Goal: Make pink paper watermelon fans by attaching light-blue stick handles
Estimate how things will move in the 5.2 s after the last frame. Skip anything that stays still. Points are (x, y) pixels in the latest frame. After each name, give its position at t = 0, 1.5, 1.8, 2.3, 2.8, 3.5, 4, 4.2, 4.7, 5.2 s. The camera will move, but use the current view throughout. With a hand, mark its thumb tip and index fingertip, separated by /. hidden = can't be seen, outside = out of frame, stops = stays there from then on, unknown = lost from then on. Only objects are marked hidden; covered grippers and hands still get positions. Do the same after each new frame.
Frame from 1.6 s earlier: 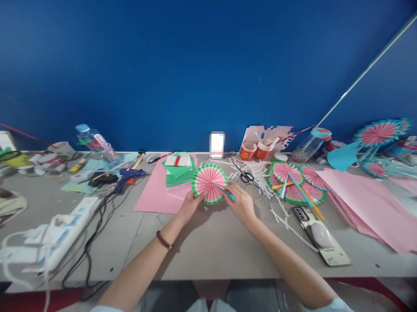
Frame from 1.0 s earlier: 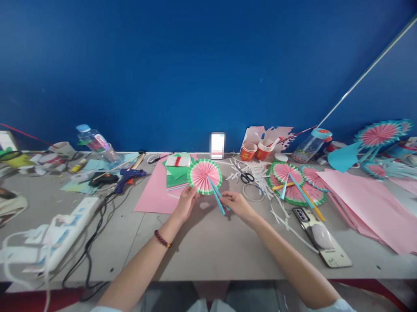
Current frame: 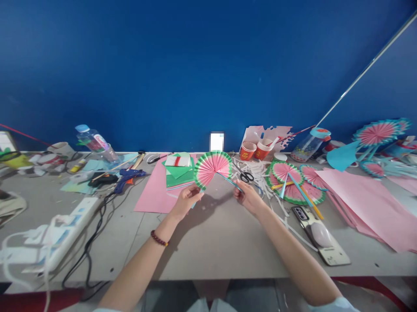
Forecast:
pink and green paper fan with light-blue handles: (214, 167) (223, 202) (223, 203) (222, 200) (223, 202) (219, 213) (215, 210) (214, 208) (213, 209) (212, 211)
left hand: (203, 194)/(202, 192) (203, 193)/(205, 193) (202, 193)/(204, 194) (200, 191)/(202, 193) (201, 192)/(203, 193) (216, 205)/(216, 201) (210, 200)/(212, 202) (210, 197)/(211, 198) stops
right hand: (236, 181)/(235, 185) (245, 177)/(250, 170) (247, 177)/(251, 168) (249, 176)/(252, 169) (248, 177)/(251, 170) (235, 183)/(238, 178) (229, 187)/(232, 178) (223, 193)/(220, 195) (220, 199)/(215, 199) (221, 202)/(220, 196)

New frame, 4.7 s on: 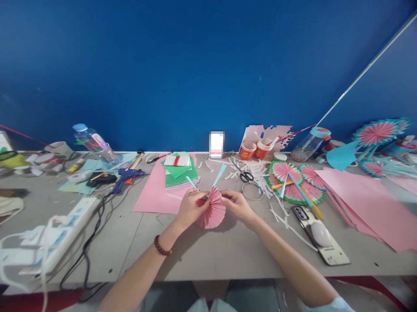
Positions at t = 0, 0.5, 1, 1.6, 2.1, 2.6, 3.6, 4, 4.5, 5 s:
pink and green paper fan with light-blue handles: (213, 209) (212, 211) (218, 215) (219, 216) (214, 210) (216, 212) (212, 209) (211, 210) (210, 206) (215, 197)
left hand: (211, 199)/(212, 198) (209, 198)/(213, 198) (215, 204)/(218, 201) (220, 214)/(219, 201) (211, 199)/(213, 196) (218, 209)/(218, 199) (215, 201)/(217, 196) (213, 198)/(216, 199) (210, 196)/(211, 197) (216, 206)/(218, 195)
right hand: (220, 199)/(215, 198) (221, 202)/(220, 196) (226, 192)/(228, 196) (225, 192)/(228, 197) (222, 205)/(222, 192) (223, 195)/(227, 197) (222, 197)/(222, 193) (221, 198)/(221, 195) (214, 219)/(216, 191) (222, 196)/(222, 192)

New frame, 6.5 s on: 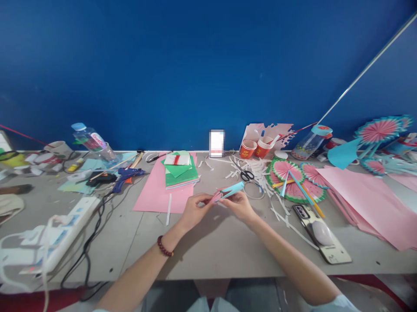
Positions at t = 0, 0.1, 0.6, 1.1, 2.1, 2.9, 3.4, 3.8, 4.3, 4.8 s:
pink and green paper fan with light-blue handles: (222, 195) (221, 195) (222, 196) (223, 204) (221, 201) (226, 194) (226, 193) (216, 189) (206, 186) (207, 182)
left hand: (217, 202)/(217, 201) (217, 203)/(218, 199) (219, 205)/(221, 204) (220, 213)/(221, 220) (216, 201)/(221, 209) (217, 201)/(217, 205) (218, 203)/(220, 203) (210, 195)/(212, 194) (200, 187)/(198, 185) (202, 188)/(196, 179)
right hand: (220, 200)/(218, 192) (220, 199)/(218, 192) (219, 199)/(221, 193) (228, 212)/(215, 197) (224, 207)/(217, 197) (225, 198)/(224, 191) (226, 196)/(221, 188) (224, 200)/(221, 180) (221, 199)/(214, 196) (219, 201)/(216, 202)

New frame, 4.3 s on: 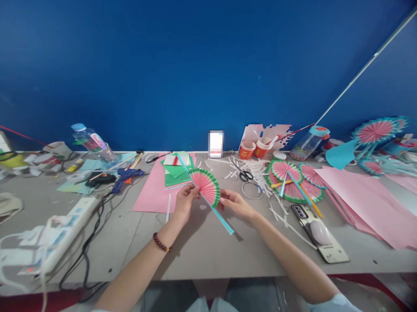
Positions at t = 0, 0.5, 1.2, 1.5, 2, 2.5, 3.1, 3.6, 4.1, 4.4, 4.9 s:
pink and green paper fan with light-blue handles: (205, 186) (206, 182) (213, 173) (218, 174) (223, 176) (225, 179) (223, 179) (224, 178) (223, 179) (218, 175) (221, 175)
left hand: (199, 187)/(197, 186) (201, 188)/(195, 179) (193, 185)/(193, 182) (206, 195)/(206, 190) (213, 205)/(210, 189) (206, 198)/(209, 187) (204, 196)/(208, 191) (208, 199)/(212, 193) (208, 197)/(210, 201) (207, 195)/(209, 203) (212, 197)/(212, 205)
right hand: (220, 199)/(213, 196) (218, 201)/(215, 203) (225, 190)/(222, 188) (222, 192)/(223, 193) (219, 196)/(218, 195) (220, 193)/(218, 191) (221, 193)/(218, 192) (222, 193)/(219, 191) (222, 193)/(219, 192) (215, 201)/(212, 197) (215, 198)/(216, 198)

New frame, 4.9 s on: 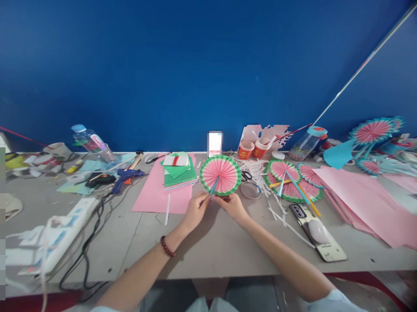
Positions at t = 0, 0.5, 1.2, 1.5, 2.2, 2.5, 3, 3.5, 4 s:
pink and green paper fan with light-blue handles: (220, 175) (225, 178) (227, 176) (223, 174) (217, 169) (231, 180) (255, 169) (279, 171) (283, 168)
left hand: (211, 197)/(211, 205) (212, 199)/(213, 208) (214, 200)/(217, 202) (211, 196)/(214, 195) (213, 197)/(214, 205) (217, 201)/(219, 207) (224, 212)/(226, 201) (221, 212)/(226, 207) (209, 200)/(214, 196)
right hand: (214, 198)/(215, 198) (216, 199)/(217, 197) (217, 195)/(217, 198) (213, 197)/(209, 198) (215, 194)/(211, 198) (216, 198)/(212, 197) (242, 189)/(236, 191) (287, 184)/(286, 186) (297, 181)/(294, 176)

